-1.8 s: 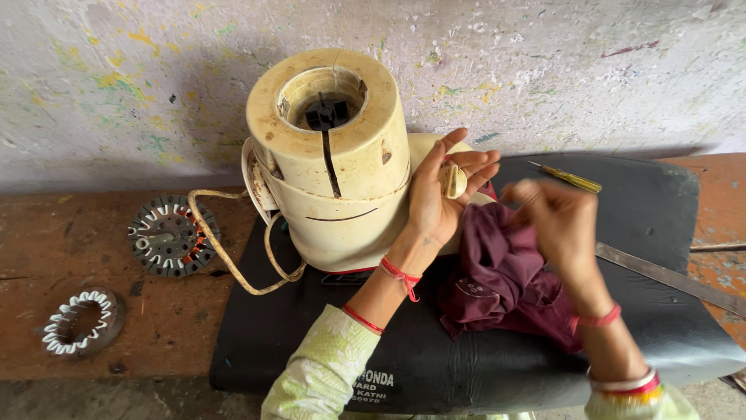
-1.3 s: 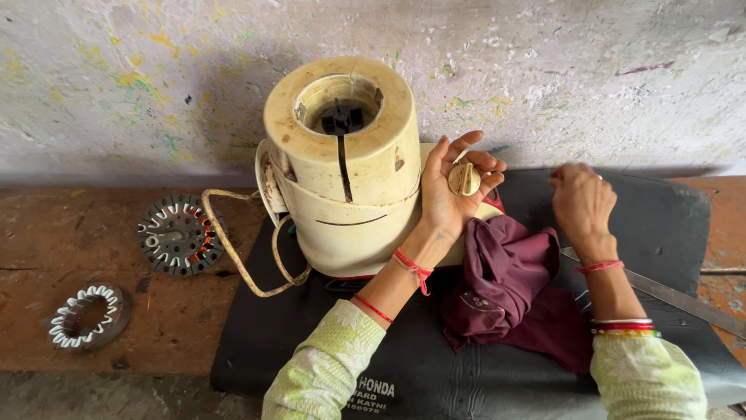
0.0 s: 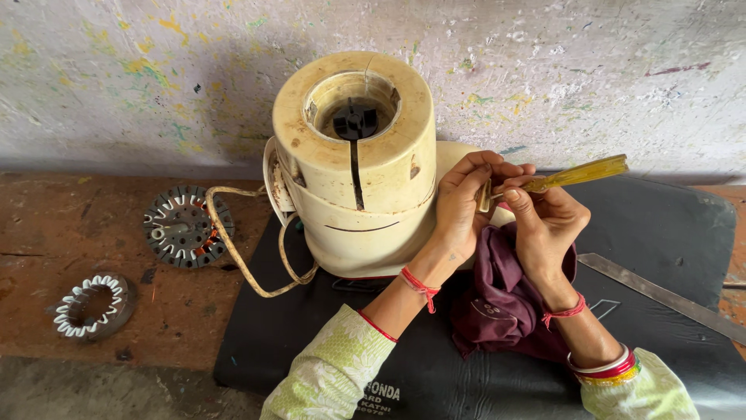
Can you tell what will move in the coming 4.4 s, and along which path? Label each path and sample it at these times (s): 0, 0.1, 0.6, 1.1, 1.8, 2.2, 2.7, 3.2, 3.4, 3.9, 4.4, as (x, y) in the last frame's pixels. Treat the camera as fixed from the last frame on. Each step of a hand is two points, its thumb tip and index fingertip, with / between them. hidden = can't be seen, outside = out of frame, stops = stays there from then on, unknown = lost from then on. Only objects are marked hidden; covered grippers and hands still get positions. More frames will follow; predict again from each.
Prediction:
left hand: (488, 166)/(500, 161) (491, 165)/(503, 161) (500, 171)/(511, 164) stops
right hand: (509, 188)/(512, 182) (510, 188)/(514, 180) (517, 182)/(523, 175) (514, 186)/(519, 179) (506, 190)/(513, 181) (506, 192)/(513, 183) (504, 196)/(512, 186) (507, 198)/(516, 188) (508, 201)/(518, 191) (502, 202)/(510, 193) (501, 201)/(509, 192)

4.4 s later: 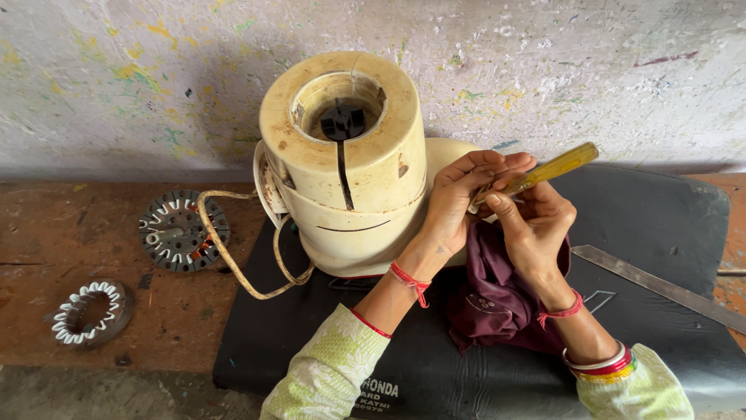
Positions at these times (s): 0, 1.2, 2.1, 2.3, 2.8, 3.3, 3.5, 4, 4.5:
yellow-handled screwdriver: (542, 173) (540, 175) (557, 170) (552, 165) (549, 170) (546, 171) (548, 168) (546, 173) (542, 182)
right hand: (491, 196)/(499, 186) (490, 194)/(498, 186) (507, 178)/(517, 170) (505, 179)/(513, 173) (502, 180)/(509, 173) (498, 185)/(506, 177) (498, 185)/(507, 179) (496, 189)/(505, 182) (493, 191)/(504, 184)

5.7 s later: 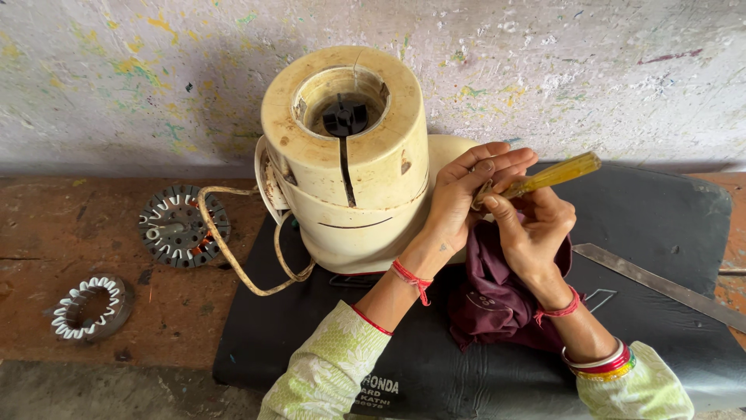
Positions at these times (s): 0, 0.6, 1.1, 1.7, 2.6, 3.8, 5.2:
yellow-handled screwdriver: (543, 178) (544, 174) (558, 172) (553, 173) (554, 187) (556, 183) (559, 172)
right hand: (490, 193)/(502, 185) (495, 193)/(505, 184) (510, 178)/(519, 171) (506, 178)/(515, 170) (506, 185)/(513, 179) (508, 185)/(517, 176) (512, 176)/(522, 170)

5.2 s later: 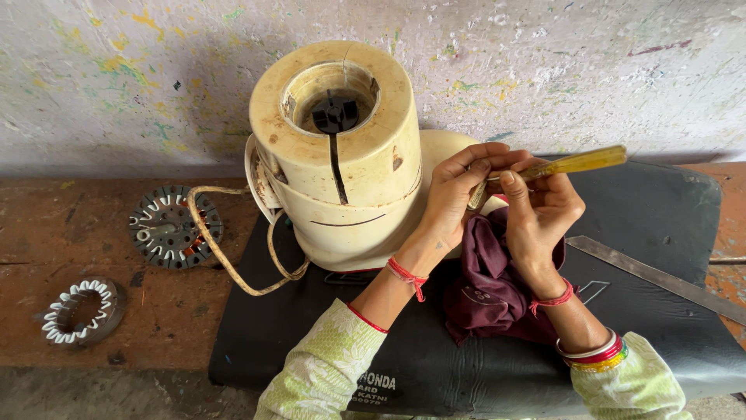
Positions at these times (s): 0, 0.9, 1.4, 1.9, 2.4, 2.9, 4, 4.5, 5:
yellow-handled screwdriver: (556, 167) (554, 168) (559, 167) (559, 172) (555, 169) (558, 162) (552, 172) (576, 151) (519, 183)
left hand: (490, 162)/(506, 150) (488, 160)/(505, 152) (491, 163)/(510, 153) (492, 161)/(510, 151) (491, 159)/(509, 151) (487, 158)/(505, 149) (486, 155)/(503, 148) (483, 153)/(498, 144) (477, 150)/(493, 136)
right hand: (509, 171)/(518, 165) (506, 176)/(516, 166) (507, 172)/(519, 165) (510, 173)/(523, 163) (506, 175)/(516, 167) (508, 174)/(519, 165) (497, 178)/(508, 172) (529, 161)/(534, 156) (565, 176)/(579, 189)

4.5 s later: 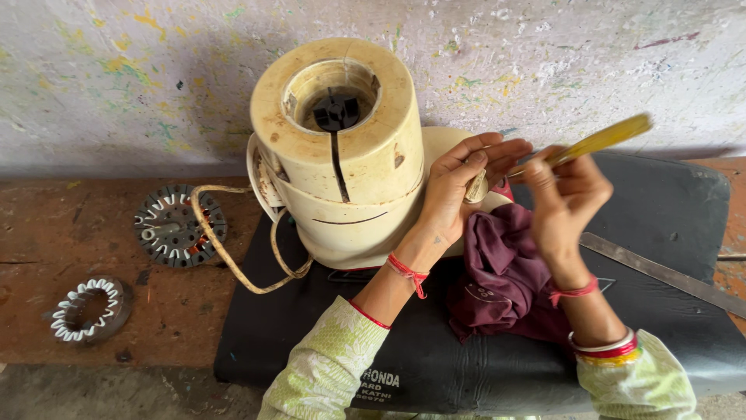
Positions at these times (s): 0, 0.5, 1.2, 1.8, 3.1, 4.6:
yellow-handled screwdriver: (577, 148) (520, 181) (520, 181) (520, 181) hidden hidden
maroon cloth: (508, 278) (508, 278) (521, 263) (522, 272) (519, 281) (525, 295)
left hand: (484, 151)/(499, 141) (477, 148)/(494, 134) (477, 148)/(495, 133) (478, 148)/(496, 136) (476, 149)/(499, 137) (465, 143)/(490, 135)
right hand: (531, 158)/(535, 153) (567, 173)/(581, 186) (595, 160)/(596, 156) (553, 202)/(554, 199) (480, 209)/(475, 194) (481, 195)/(484, 187)

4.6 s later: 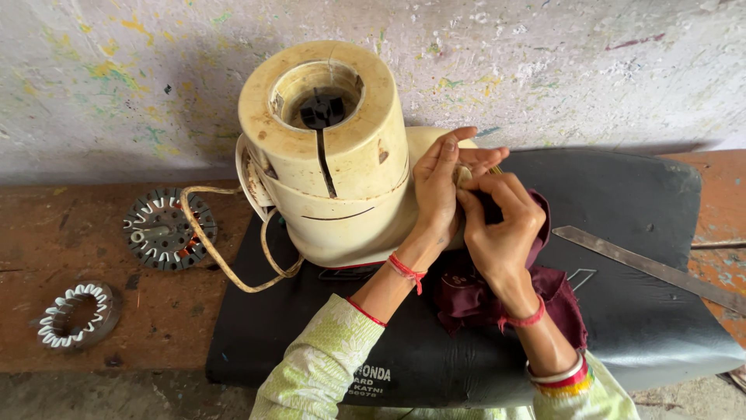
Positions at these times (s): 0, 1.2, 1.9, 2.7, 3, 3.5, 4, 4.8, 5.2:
small cream plastic knob: (464, 177) (462, 178) (462, 184) (461, 186) (468, 181) (484, 170) (479, 154) (471, 165) (473, 159)
yellow-handled screwdriver: hidden hidden hidden (512, 193) (518, 178) (554, 124) (513, 157) (586, 169) (551, 194)
left hand: (450, 141)/(474, 133) (450, 138)/(473, 129) (451, 141)/(473, 126) (450, 145)/(472, 141) (457, 187)/(458, 155) (475, 157)/(478, 132) (476, 152)/(479, 130) (470, 174)/(482, 159) (470, 165)/(472, 141)
right hand: (467, 191)/(470, 183) (470, 182)/(476, 175) (472, 173)/(479, 165) (506, 182)/(521, 176) (517, 161)/(523, 168) (545, 129)/(525, 130) (481, 168)/(490, 157) (587, 142)/(543, 157) (509, 176)/(511, 169)

